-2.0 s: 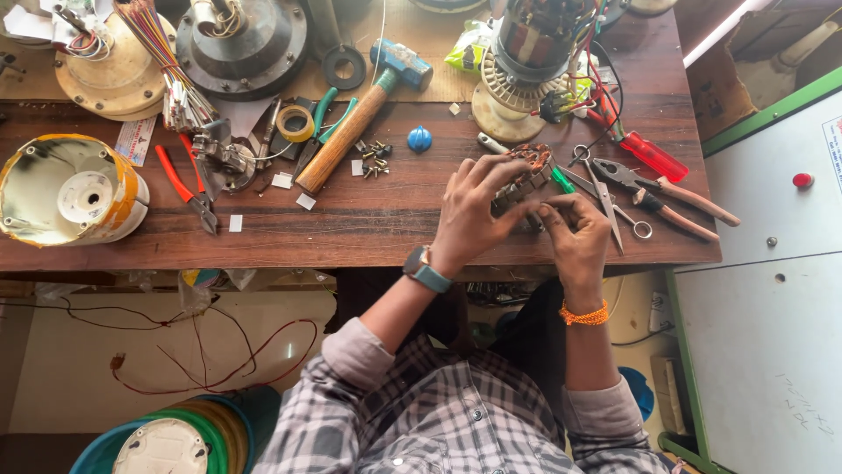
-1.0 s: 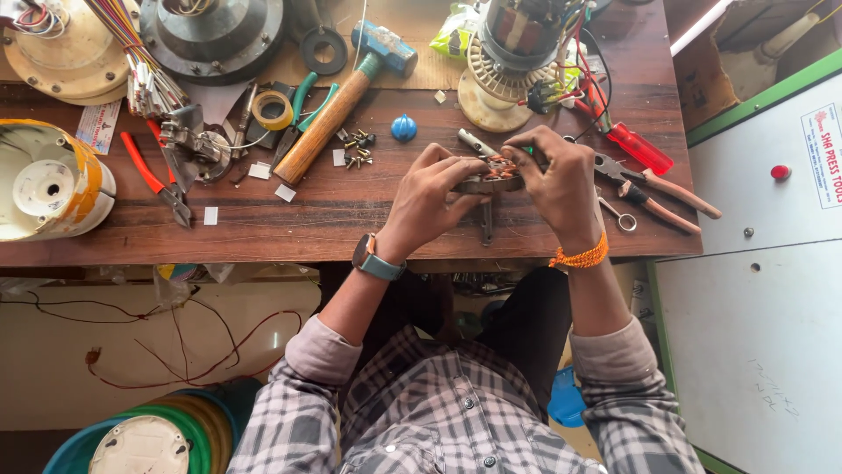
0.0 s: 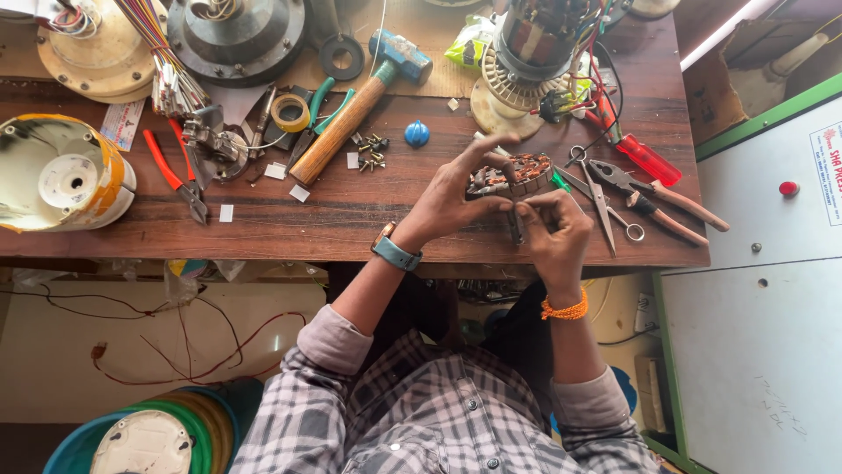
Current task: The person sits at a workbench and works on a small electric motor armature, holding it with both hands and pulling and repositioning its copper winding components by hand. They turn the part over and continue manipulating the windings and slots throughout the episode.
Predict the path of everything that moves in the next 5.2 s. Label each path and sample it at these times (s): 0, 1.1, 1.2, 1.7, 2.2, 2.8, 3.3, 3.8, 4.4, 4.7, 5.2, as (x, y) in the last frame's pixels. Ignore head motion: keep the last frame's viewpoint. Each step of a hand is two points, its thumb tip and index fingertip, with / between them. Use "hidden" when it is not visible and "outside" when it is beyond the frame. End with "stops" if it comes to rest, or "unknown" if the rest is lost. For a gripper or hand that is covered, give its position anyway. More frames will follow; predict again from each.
left hand: (512, 212)/(512, 137) (512, 204)/(516, 167) (511, 206)/(502, 162) (519, 200)/(501, 125) (521, 198)/(511, 112) (534, 208)/(538, 147) (504, 199)/(511, 162) (508, 203)/(508, 163) (512, 207)/(503, 165) (516, 214)/(492, 151) (524, 213)/(497, 128)
right hand: (519, 203)/(527, 206) (533, 159)/(541, 156) (523, 158)/(528, 152) (513, 166)/(526, 157) (537, 184)/(547, 187) (528, 198)/(531, 203) (534, 206)/(542, 206) (532, 209)/(535, 206) (523, 165)/(526, 157) (511, 167)/(524, 158) (523, 199)/(533, 200)

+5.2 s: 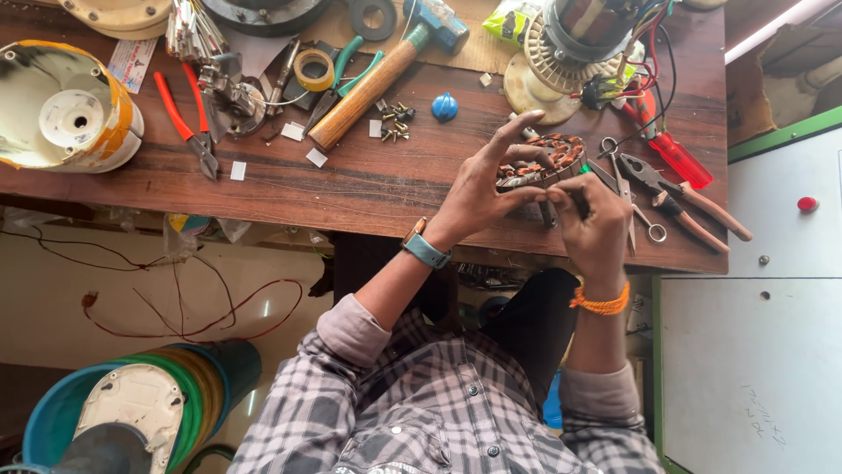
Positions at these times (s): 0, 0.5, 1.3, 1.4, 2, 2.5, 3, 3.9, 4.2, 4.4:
left hand: (547, 200)/(533, 109) (548, 197)/(548, 134) (533, 194)/(545, 162) (531, 196)/(542, 162) (542, 202)/(525, 111) (547, 199)/(530, 103) (544, 197)/(531, 117) (549, 196)/(543, 168) (554, 197)/(548, 168) (552, 203)/(544, 143)
right hand: (548, 186)/(558, 188) (545, 195)/(542, 197) (564, 167)/(570, 165) (558, 159)/(561, 155) (542, 153)/(554, 146) (553, 180)/(564, 176) (557, 197)/(558, 205) (574, 176)/(585, 177) (564, 166)/(576, 165) (559, 161)/(576, 154)

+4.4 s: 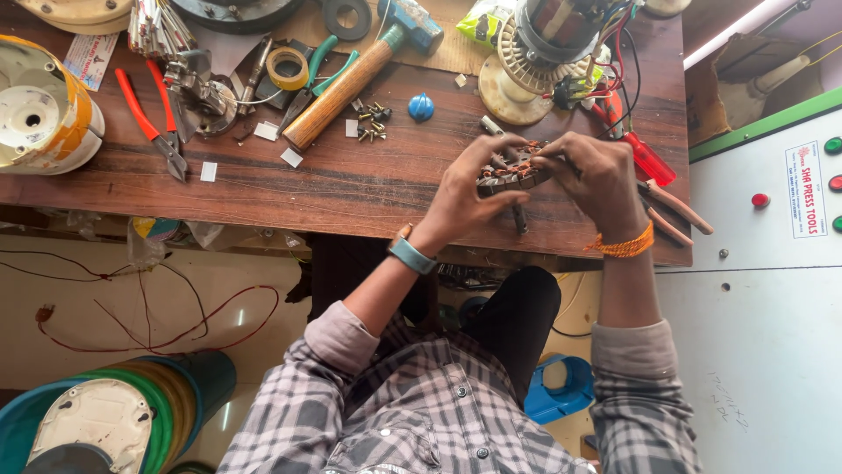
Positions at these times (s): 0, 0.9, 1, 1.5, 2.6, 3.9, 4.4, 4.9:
left hand: (527, 199)/(519, 140) (525, 201)/(508, 113) (525, 201)/(508, 115) (523, 198)/(516, 127) (523, 199)/(521, 164) (521, 202)/(510, 110) (517, 205)/(515, 116) (520, 203)/(502, 110)
right hand: (533, 158)/(549, 151) (536, 184)/(545, 186) (534, 190)/(540, 194) (531, 192)/(530, 199) (536, 159)/(541, 154) (523, 197)/(531, 206) stops

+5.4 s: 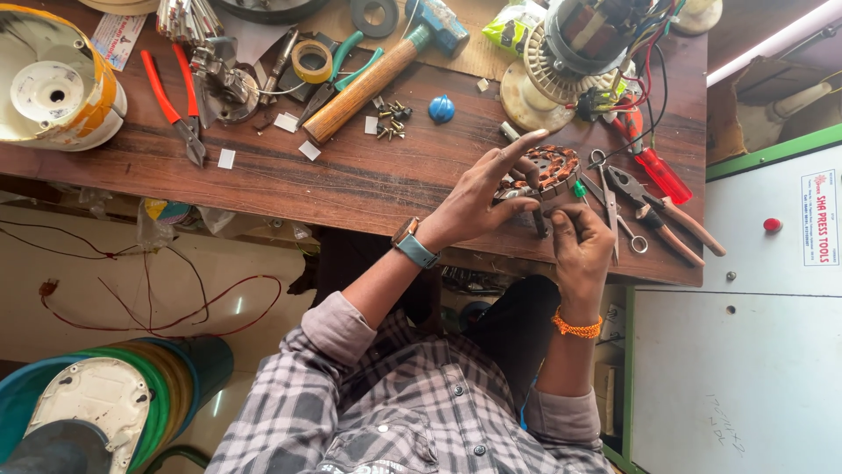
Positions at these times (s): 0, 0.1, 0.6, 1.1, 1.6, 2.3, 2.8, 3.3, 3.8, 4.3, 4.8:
left hand: (538, 212)/(539, 129) (540, 214)/(551, 140) (544, 207)/(545, 172) (532, 207)/(538, 178) (533, 218)/(523, 142) (543, 216)/(538, 118) (535, 216)/(542, 136) (537, 217)/(538, 141) (551, 210)/(549, 170) (530, 210)/(536, 179) (535, 210)/(541, 178)
right hand: (553, 210)/(550, 214) (555, 212)/(554, 214) (580, 201)/(583, 198) (567, 184)/(575, 177) (550, 166)/(560, 161) (538, 189)/(554, 187) (546, 201)/(556, 207) (546, 212)/(550, 216) (569, 206)/(572, 210) (560, 187)/(568, 186) (554, 177)/(560, 173)

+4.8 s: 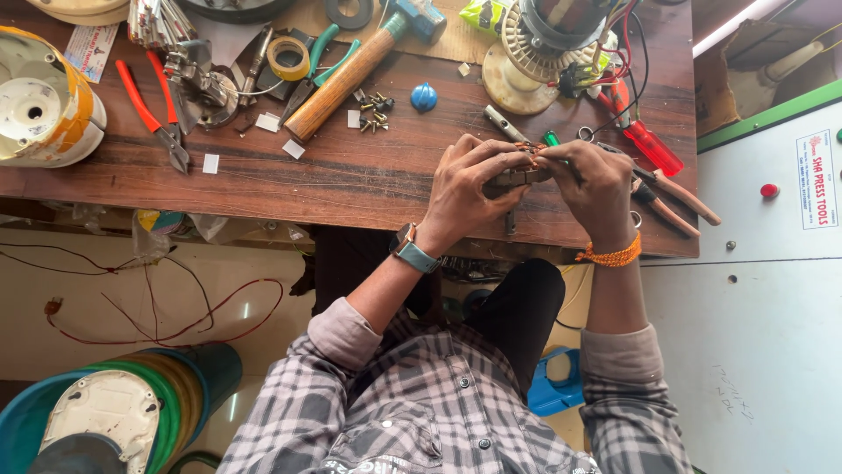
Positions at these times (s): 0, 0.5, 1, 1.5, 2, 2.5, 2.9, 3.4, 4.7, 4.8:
left hand: (526, 191)/(529, 158) (522, 205)/(499, 105) (532, 195)/(510, 108) (530, 195)/(523, 122) (532, 199)/(538, 158) (534, 202)/(529, 171) (534, 203)/(531, 164) (532, 201)/(527, 166) (543, 194)/(540, 156) (541, 196)/(543, 159)
right hand: (542, 156)/(548, 151) (522, 155)/(550, 152) (524, 182)/(542, 175) (542, 187)/(547, 195) (540, 170)/(552, 182) (548, 194)/(547, 197) (546, 200)/(546, 197) (532, 209)/(529, 193) (570, 194)/(570, 189) (572, 186)/(573, 180)

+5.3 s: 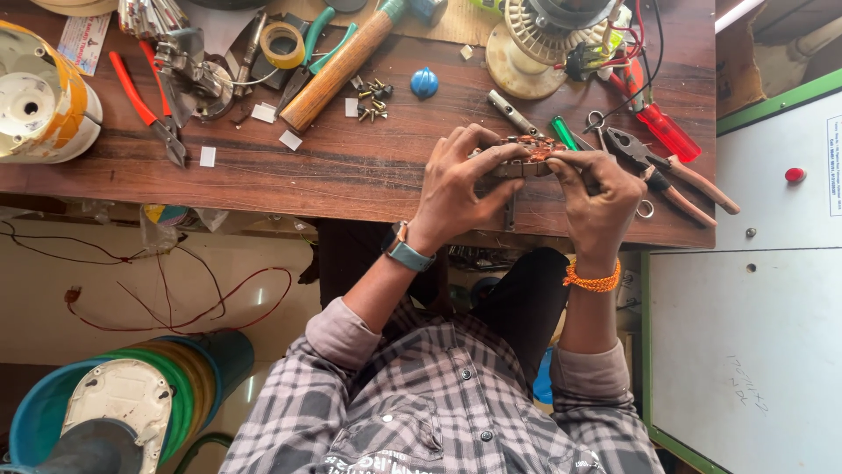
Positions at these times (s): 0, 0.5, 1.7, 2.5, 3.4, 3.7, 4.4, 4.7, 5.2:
motor armature with copper windings: (522, 158) (518, 157) (533, 152) (535, 159) (540, 156) (534, 159) (529, 159) (521, 159) (516, 161)
left hand: (520, 185)/(525, 146) (531, 190)/(514, 130) (533, 190)/(521, 94) (545, 203)/(549, 129) (549, 184)/(543, 146) (533, 187)/(531, 153) (532, 184)/(528, 145) (531, 185)/(520, 136) (533, 190)/(498, 75)
right hand: (551, 157)/(560, 149) (542, 135)/(554, 128) (547, 189)/(554, 187) (548, 195)/(551, 196) (578, 171)/(582, 173) (568, 158)/(578, 158) (555, 152)/(564, 145) (541, 140)/(558, 136) (521, 145)/(549, 140)

